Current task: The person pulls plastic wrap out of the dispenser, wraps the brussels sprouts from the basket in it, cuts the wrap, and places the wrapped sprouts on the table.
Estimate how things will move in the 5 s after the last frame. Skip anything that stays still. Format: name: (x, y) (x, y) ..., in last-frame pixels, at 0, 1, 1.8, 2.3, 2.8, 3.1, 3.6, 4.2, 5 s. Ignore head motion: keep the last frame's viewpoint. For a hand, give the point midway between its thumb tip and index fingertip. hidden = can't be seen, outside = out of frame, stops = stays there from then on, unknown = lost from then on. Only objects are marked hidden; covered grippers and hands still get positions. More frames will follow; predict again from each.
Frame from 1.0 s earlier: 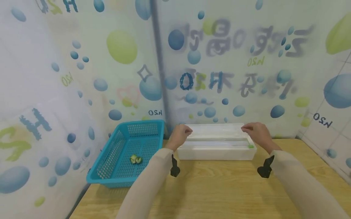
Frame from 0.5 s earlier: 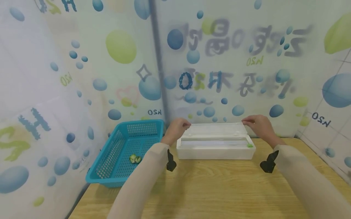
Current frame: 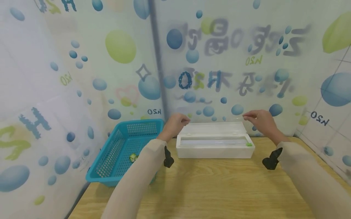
clear plastic wrap sheet: (216, 129) (217, 125) (219, 126) (220, 132) (223, 144) (222, 152) (221, 160) (219, 168) (218, 174)
left hand: (187, 122) (185, 115) (186, 116) (187, 127) (189, 151) (189, 162) (189, 177) (191, 194) (188, 200)
right hand: (242, 117) (245, 108) (249, 109) (254, 120) (259, 141) (260, 153) (259, 171) (253, 185) (250, 198)

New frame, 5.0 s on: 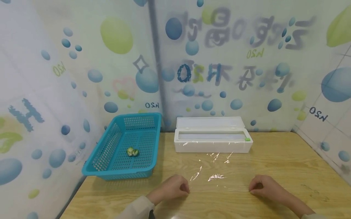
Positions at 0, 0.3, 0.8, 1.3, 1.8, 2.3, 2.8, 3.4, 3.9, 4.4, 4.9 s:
left hand: (185, 194) (182, 188) (167, 162) (145, 145) (138, 141) (137, 140) (134, 145) (135, 150) (136, 153) (137, 152) (137, 149)

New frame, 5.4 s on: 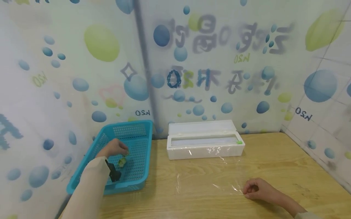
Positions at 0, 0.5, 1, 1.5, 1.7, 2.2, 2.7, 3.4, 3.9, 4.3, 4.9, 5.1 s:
dark green brussels sprout: (127, 153) (133, 145) (151, 143) (167, 150) (175, 155) (188, 163) (197, 171) (203, 179) stops
left hand: (125, 152) (132, 143) (150, 143) (166, 151) (174, 157) (188, 165) (196, 172) (201, 176) (201, 176) (198, 176) (184, 186) (181, 191)

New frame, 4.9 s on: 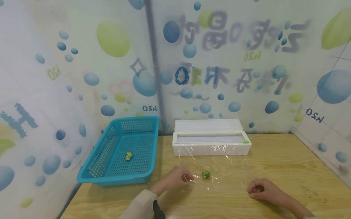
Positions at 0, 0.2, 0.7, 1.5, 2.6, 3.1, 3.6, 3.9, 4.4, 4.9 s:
clear plastic wrap sheet: (214, 171) (214, 171) (214, 171) (214, 169) (212, 163) stops
left hand: (188, 182) (185, 187) (182, 191) (182, 189) (181, 170) (180, 171) (178, 172) (179, 172) (178, 173) (179, 170)
right hand: (247, 194) (247, 194) (247, 194) (245, 191) (239, 172) (237, 170) (236, 171) (237, 171) (237, 171) (237, 166)

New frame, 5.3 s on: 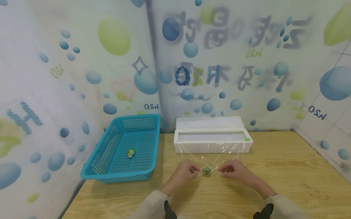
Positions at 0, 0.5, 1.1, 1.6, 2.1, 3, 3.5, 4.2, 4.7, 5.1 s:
clear plastic wrap sheet: (212, 159) (211, 158) (211, 156) (212, 155) (212, 154) (211, 153) stops
dark green brussels sprout: (207, 172) (207, 171) (207, 170) (208, 168) (207, 167) (206, 164) (205, 162) (204, 159) stops
left hand: (196, 173) (201, 171) (204, 171) (205, 169) (203, 168) (204, 166) (201, 163) (202, 160) stops
right hand: (217, 172) (206, 171) (206, 169) (205, 169) (204, 167) (203, 165) (202, 162) (202, 160) (201, 158) (203, 157)

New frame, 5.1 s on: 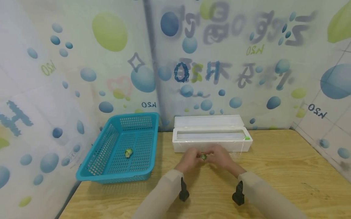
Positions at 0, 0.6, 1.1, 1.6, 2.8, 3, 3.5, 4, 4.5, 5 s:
clear plastic wrap sheet: (210, 150) (209, 151) (209, 152) (209, 153) (217, 156) stops
left hand: (200, 160) (200, 158) (197, 157) (197, 158) (211, 153) (214, 151) (219, 149) (233, 141) (241, 140) (243, 139)
right hand: (202, 156) (201, 157) (200, 156) (201, 156) (240, 139) stops

